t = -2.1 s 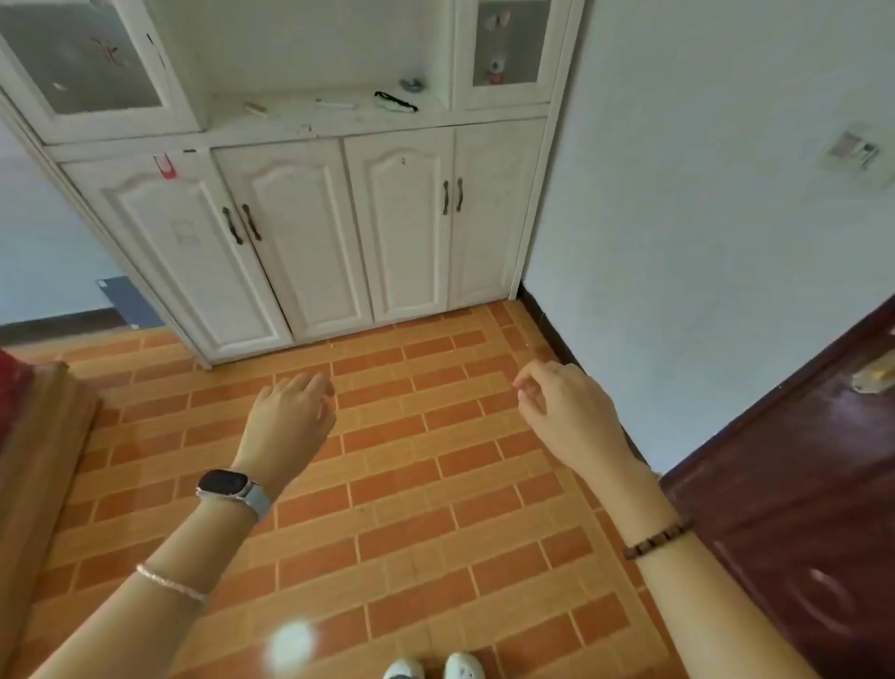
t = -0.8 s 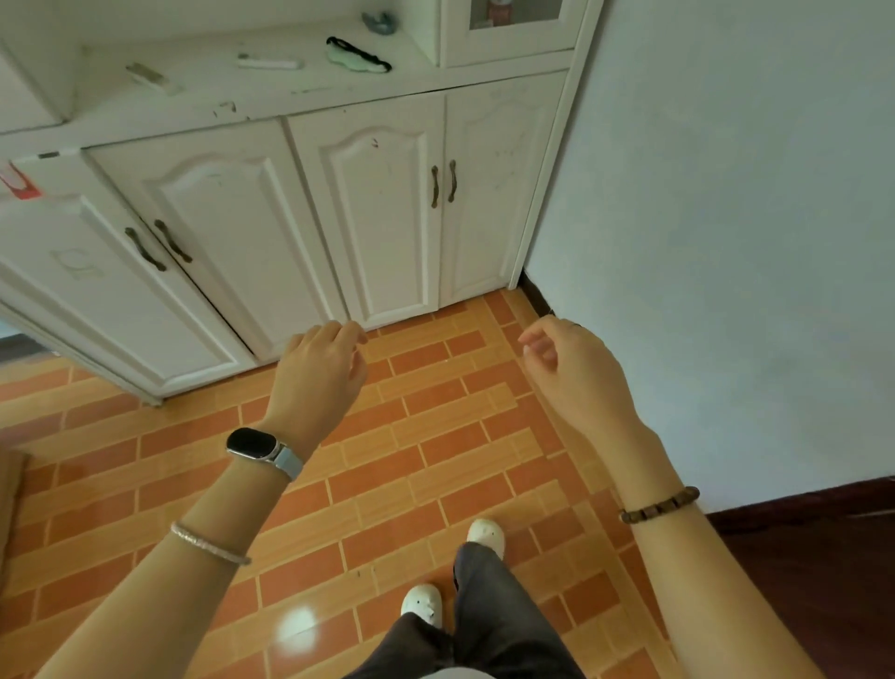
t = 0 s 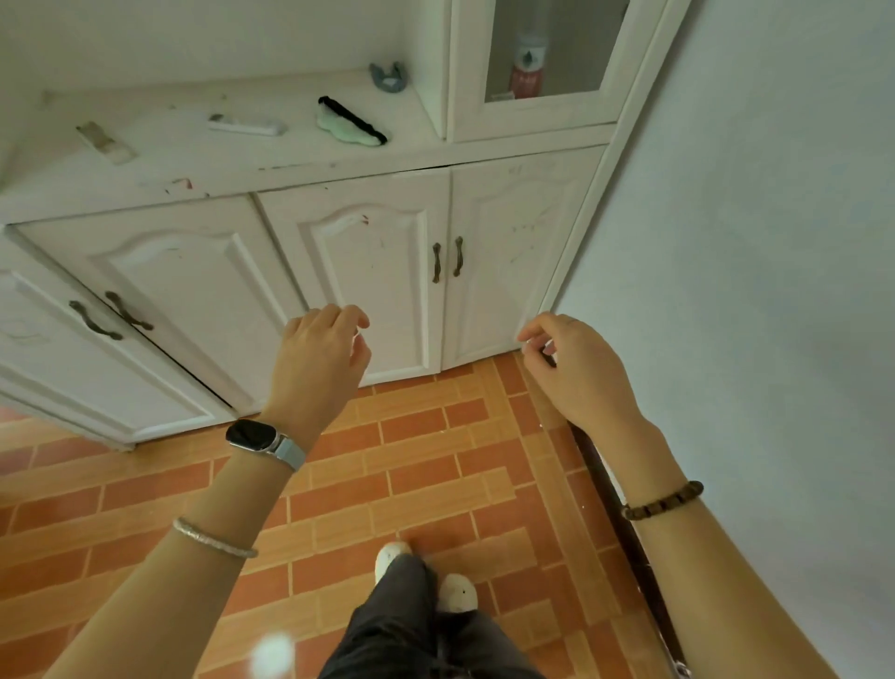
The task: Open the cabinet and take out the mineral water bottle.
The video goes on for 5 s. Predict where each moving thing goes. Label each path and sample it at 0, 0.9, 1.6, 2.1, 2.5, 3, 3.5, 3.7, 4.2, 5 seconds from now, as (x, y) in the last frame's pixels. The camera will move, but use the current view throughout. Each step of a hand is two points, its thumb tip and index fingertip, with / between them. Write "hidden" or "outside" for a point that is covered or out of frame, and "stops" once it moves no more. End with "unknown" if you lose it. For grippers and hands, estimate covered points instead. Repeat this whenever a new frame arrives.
white glass-paneled cabinet door: (554, 56) (554, 56) (554, 56) outside outside outside outside outside outside outside
left hand: (353, 336)/(358, 326) (404, 105)/(410, 103) outside outside outside outside outside outside outside outside
right hand: (531, 342)/(522, 338) (518, 125)/(513, 119) outside outside outside outside outside outside outside outside

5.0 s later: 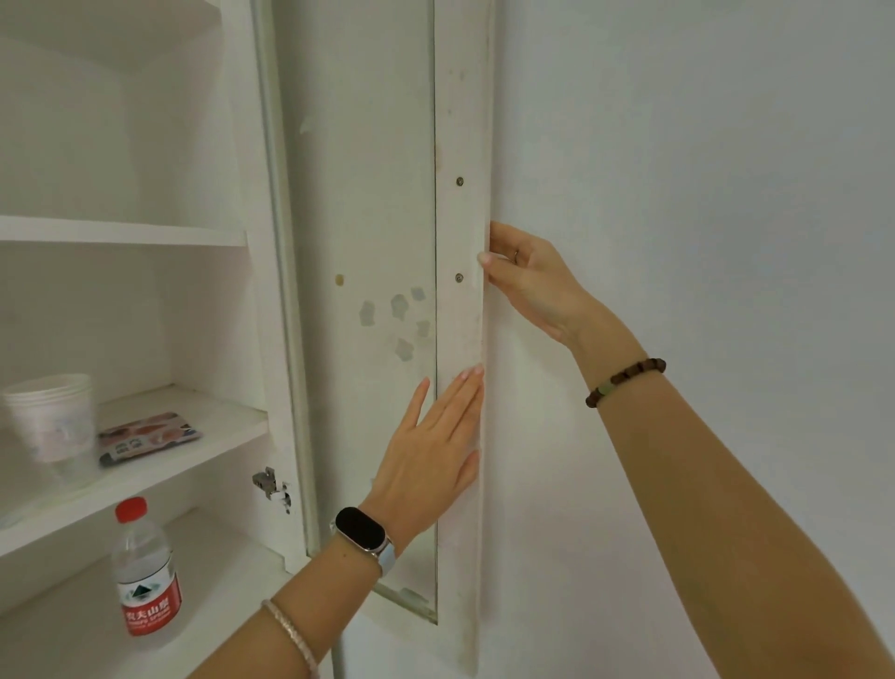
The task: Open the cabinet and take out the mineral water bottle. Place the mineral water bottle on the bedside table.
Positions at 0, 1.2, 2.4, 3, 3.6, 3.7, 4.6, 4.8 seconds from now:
white glass-paneled cabinet door: (380, 273) (350, 446) (350, 446) (350, 446) (350, 446) (350, 446) hidden hidden
red-capped mineral water bottle: (145, 575) (145, 575) (139, 569) (145, 595) outside outside hidden hidden
left hand: (471, 445)/(475, 383) outside (132, 666)/(127, 614) outside/(115, 655) outside outside unknown
right hand: (478, 261)/(467, 234) (234, 572)/(233, 555) (106, 568)/(143, 532) (106, 607)/(147, 552) outside outside unknown

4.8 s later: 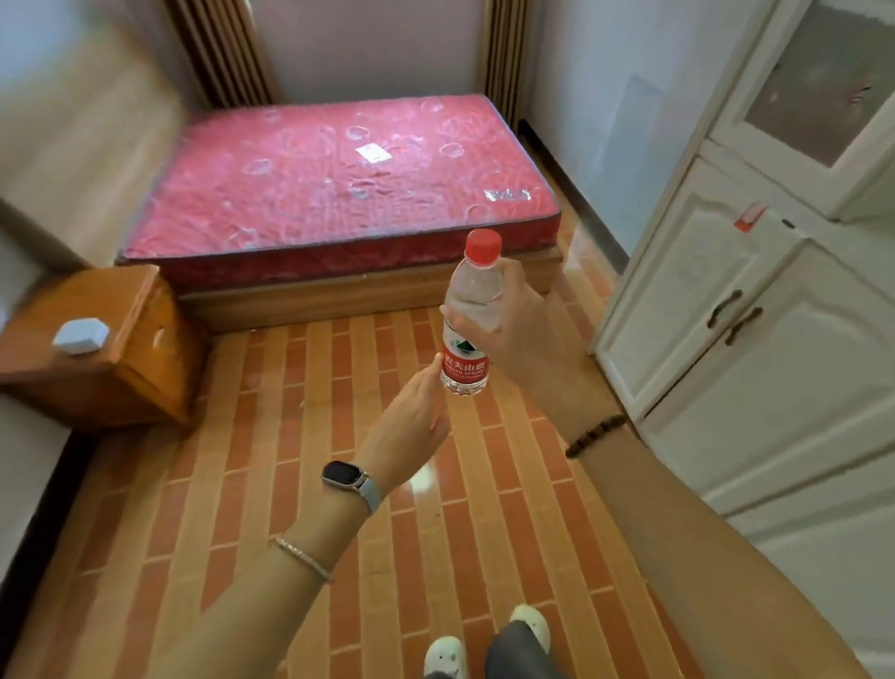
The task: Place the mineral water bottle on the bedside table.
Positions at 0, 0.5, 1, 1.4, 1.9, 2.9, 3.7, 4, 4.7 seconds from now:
red-capped mineral water bottle: (471, 316) (268, 260) (162, 224) (85, 187) (49, 161) outside outside outside outside
left hand: (444, 410)/(439, 351) (286, 351)/(256, 303) (199, 301)/(158, 265) (123, 260)/(82, 223) (90, 226)/(52, 194) outside outside outside outside
right hand: (446, 310)/(482, 269) (234, 257)/(252, 216) (124, 216)/(135, 180) (39, 172)/(59, 147) (4, 142)/(23, 125) outside outside outside outside

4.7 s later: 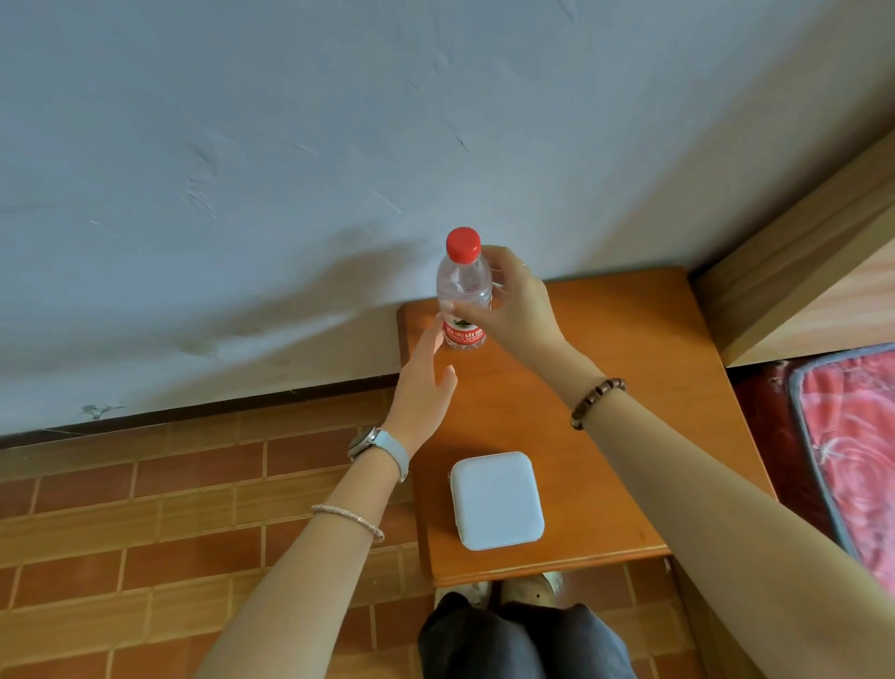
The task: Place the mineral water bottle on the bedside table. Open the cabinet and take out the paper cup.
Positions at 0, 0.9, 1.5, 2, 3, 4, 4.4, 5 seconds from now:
left hand: (458, 359)/(443, 310) (460, 365)/(448, 308) (419, 372)/(424, 316) (317, 488)/(355, 424) unknown
right hand: (441, 305)/(471, 253) (481, 296)/(483, 263) (636, 292)/(616, 253) outside/(888, 446) unknown

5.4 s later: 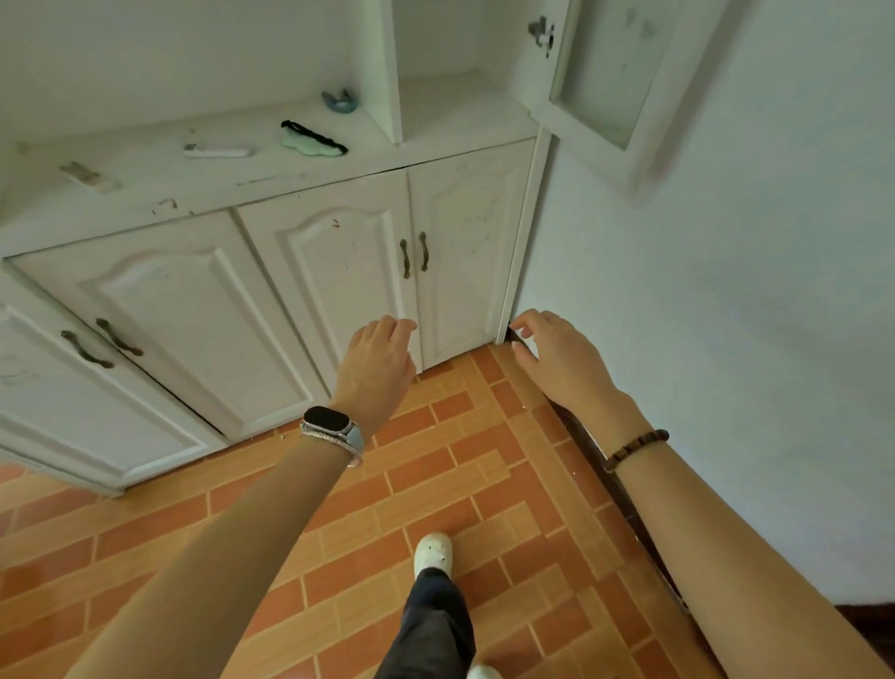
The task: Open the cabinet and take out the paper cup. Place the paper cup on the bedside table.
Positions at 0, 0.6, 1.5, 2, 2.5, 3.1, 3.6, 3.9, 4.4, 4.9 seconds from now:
stack of white paper cups: hidden hidden outside outside outside outside outside (306, 67) (111, 377) outside
left hand: (401, 354)/(408, 326) (407, 202)/(414, 183) (445, 10)/outside outside outside outside (406, 57)/(378, 13) (352, 155)/(311, 119) (239, 444)/(145, 436) outside
right hand: (517, 339)/(515, 324) (496, 198)/(496, 187) outside outside outside outside outside (309, 70)/(282, 8) (116, 399)/outside unknown

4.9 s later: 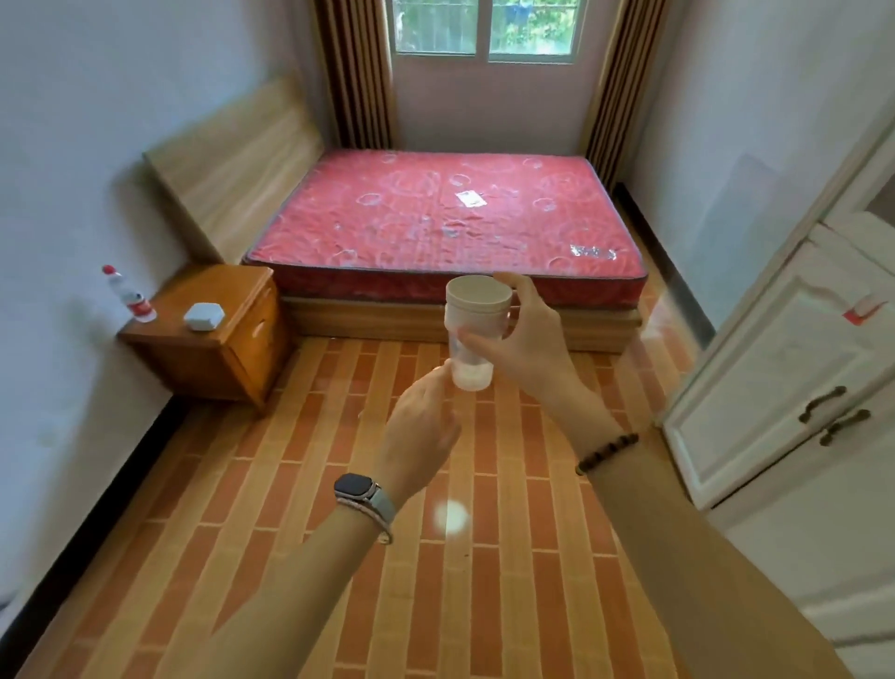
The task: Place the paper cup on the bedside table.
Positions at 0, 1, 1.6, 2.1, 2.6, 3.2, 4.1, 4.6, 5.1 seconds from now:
stack of white paper cups: (475, 330) (295, 206) (224, 170) (198, 157) (179, 160) (136, 172) (149, 263) (141, 272) (142, 272)
left hand: (452, 409)/(454, 360) (305, 263)/(289, 237) (232, 219)/(223, 199) (213, 200)/(199, 184) (198, 196)/(184, 184) (150, 197)/(138, 190) (170, 279)/(149, 272) (166, 287)/(147, 281) (162, 283)/(150, 278)
right hand: (455, 334)/(495, 275) (284, 205)/(291, 169) (212, 169)/(216, 141) (187, 156)/(187, 133) (171, 157)/(166, 142) (132, 175)/(125, 158) (152, 268)/(141, 257) (146, 278)/(134, 266) (156, 275)/(145, 264)

